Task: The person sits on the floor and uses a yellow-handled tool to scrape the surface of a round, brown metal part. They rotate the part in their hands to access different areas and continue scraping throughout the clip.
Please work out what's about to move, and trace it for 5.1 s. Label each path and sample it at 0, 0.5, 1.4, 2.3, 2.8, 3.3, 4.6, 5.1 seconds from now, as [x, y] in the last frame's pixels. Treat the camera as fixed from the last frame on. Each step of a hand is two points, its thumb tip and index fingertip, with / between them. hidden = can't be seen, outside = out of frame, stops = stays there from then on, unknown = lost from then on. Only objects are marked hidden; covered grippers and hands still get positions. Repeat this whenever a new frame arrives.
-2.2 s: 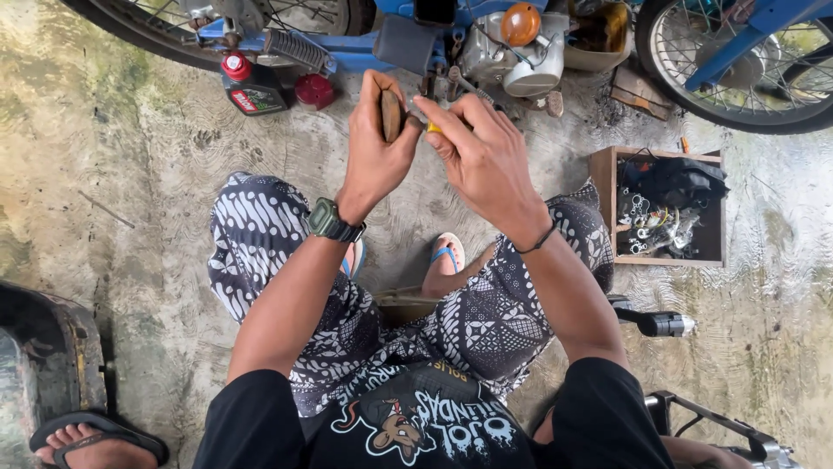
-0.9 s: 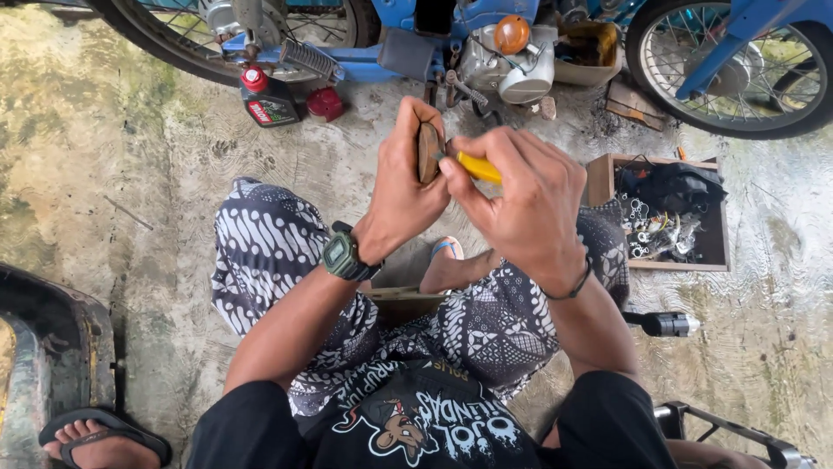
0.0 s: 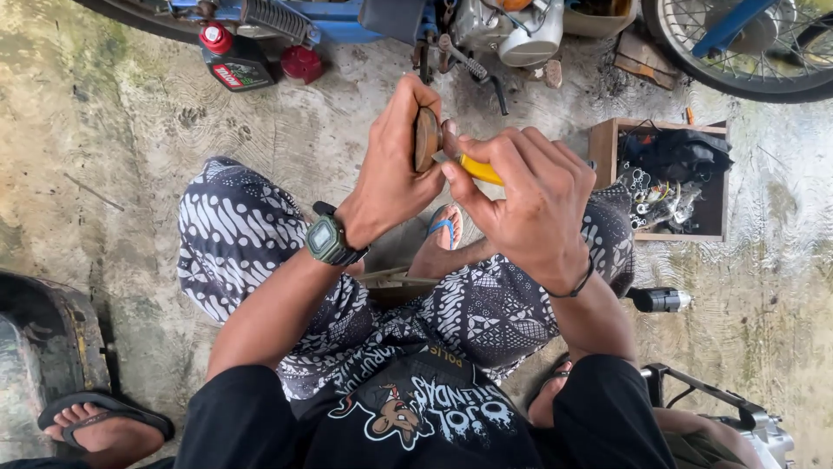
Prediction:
round brown metal part: [424, 138] [414, 146] [404, 146] [400, 143] [401, 148] [399, 148] [398, 125] [397, 113]
yellow-handled utility knife: [479, 169] [468, 161] [459, 160] [458, 165] [460, 156] [457, 159] [490, 123] [458, 140]
left hand: [441, 137]/[435, 123] [437, 140]/[427, 132] [429, 139]/[417, 128] [432, 134]/[416, 127] [432, 136]/[417, 128] [430, 138]/[416, 129] [426, 140]/[418, 96] [415, 131]/[421, 79]
right hand: [444, 162]/[469, 158] [430, 155]/[460, 158] [421, 153]/[448, 153] [421, 155]/[446, 153] [420, 148]/[447, 148] [420, 149]/[446, 148] [458, 118]/[459, 108] [422, 141]/[441, 123]

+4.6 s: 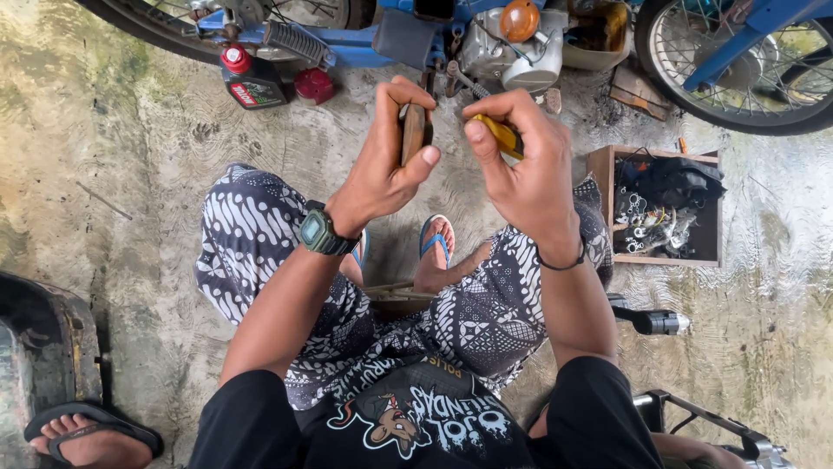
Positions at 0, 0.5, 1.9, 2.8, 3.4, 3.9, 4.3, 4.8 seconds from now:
round brown metal part: [413, 133] [412, 123] [408, 36] [414, 92] [413, 105] [408, 104] [413, 114] [412, 89]
yellow-handled utility knife: [498, 133] [468, 149] [494, 37] [477, 70] [479, 87] [476, 101] [480, 100] [481, 62]
left hand: [439, 146]/[432, 108] [427, 141]/[435, 92] [425, 73]/[444, 18] [448, 85]/[432, 70] [443, 98]/[422, 92] [449, 97]/[425, 96] [446, 105]/[428, 99] [446, 95]/[428, 70]
right hand: [469, 127]/[469, 120] [434, 149]/[452, 134] [467, 62]/outside [437, 64]/[458, 60] [439, 71]/[458, 85] [436, 81]/[458, 102] [439, 81]/[461, 104] [460, 70]/[459, 51]

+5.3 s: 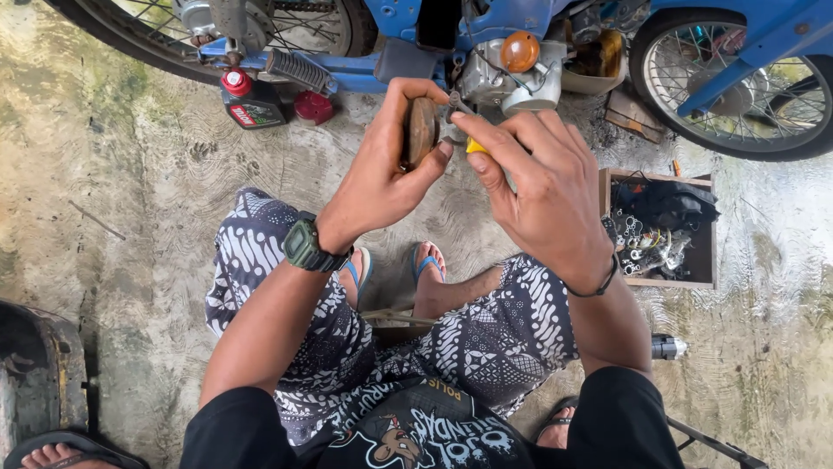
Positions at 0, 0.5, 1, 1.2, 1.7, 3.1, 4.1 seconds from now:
round brown metal part: [420, 130] [422, 136] [430, 135] [432, 141] [431, 146] [427, 154] [427, 155]
yellow-handled utility knife: [476, 146] [470, 162] [481, 168] [482, 170] [478, 179] [474, 187] [477, 191]
left hand: [447, 142]/[443, 105] [445, 154]/[441, 121] [456, 160]/[453, 103] [459, 170]/[457, 114] [459, 177]/[454, 122] [454, 181]/[452, 130] [456, 186]/[457, 127]
right hand: [471, 153]/[456, 116] [451, 154]/[452, 145] [463, 165]/[461, 139] [463, 179]/[465, 123] [467, 186]/[465, 129] [460, 188]/[458, 139] [463, 193]/[460, 163]

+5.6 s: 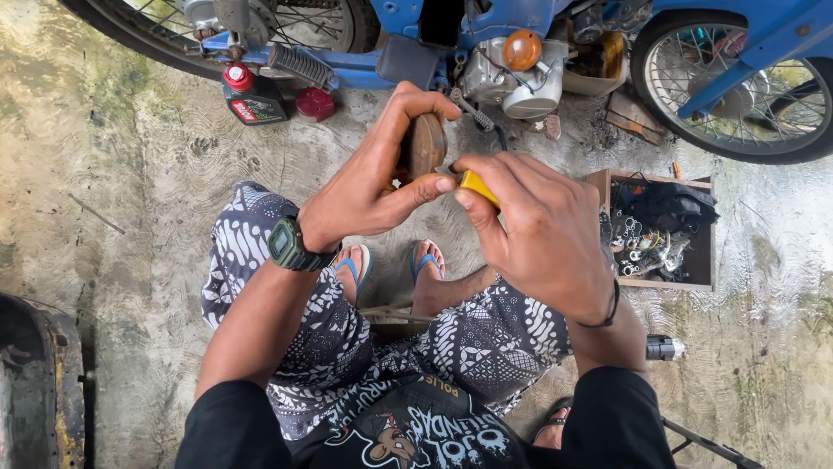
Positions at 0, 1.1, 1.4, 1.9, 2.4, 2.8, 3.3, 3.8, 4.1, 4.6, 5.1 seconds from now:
round brown metal part: [426, 145] [421, 150] [424, 148] [426, 149] [424, 143] [425, 148] [423, 150] [422, 155] [423, 155] [419, 162] [421, 164]
left hand: [450, 178]/[455, 115] [445, 175]/[447, 120] [448, 182]/[453, 115] [449, 182]/[455, 122] [445, 179]/[452, 118] [446, 182]/[452, 117] [446, 182]/[450, 125] [447, 183]/[450, 132] [448, 188]/[452, 135] [448, 191]/[452, 146] [449, 188]/[453, 149]

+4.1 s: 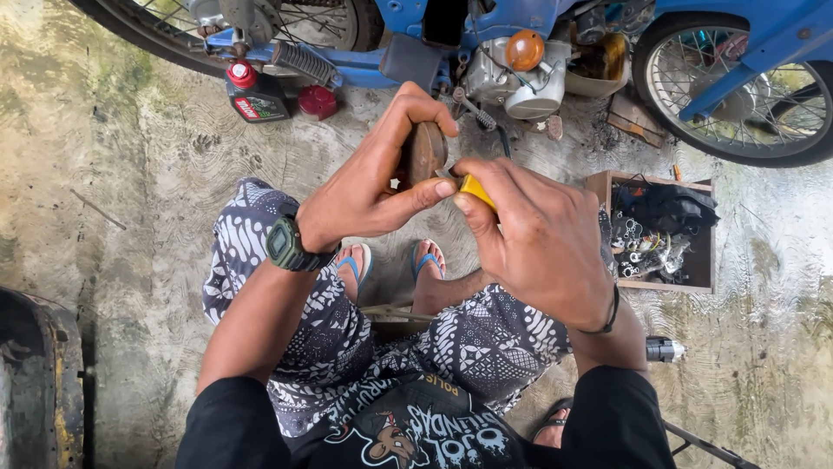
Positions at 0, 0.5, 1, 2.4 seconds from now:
round brown metal part: [426, 152] [421, 160] [423, 161] [436, 134]
yellow-handled utility knife: [475, 189] [472, 191] [474, 188] [506, 148]
left hand: [450, 185]/[454, 133] [450, 188]/[454, 144] [451, 186]/[455, 147] [421, 146]/[424, 120]
right hand: [459, 196]/[459, 174] [457, 197]/[456, 172] [456, 194]/[457, 174] [468, 130]/[455, 116]

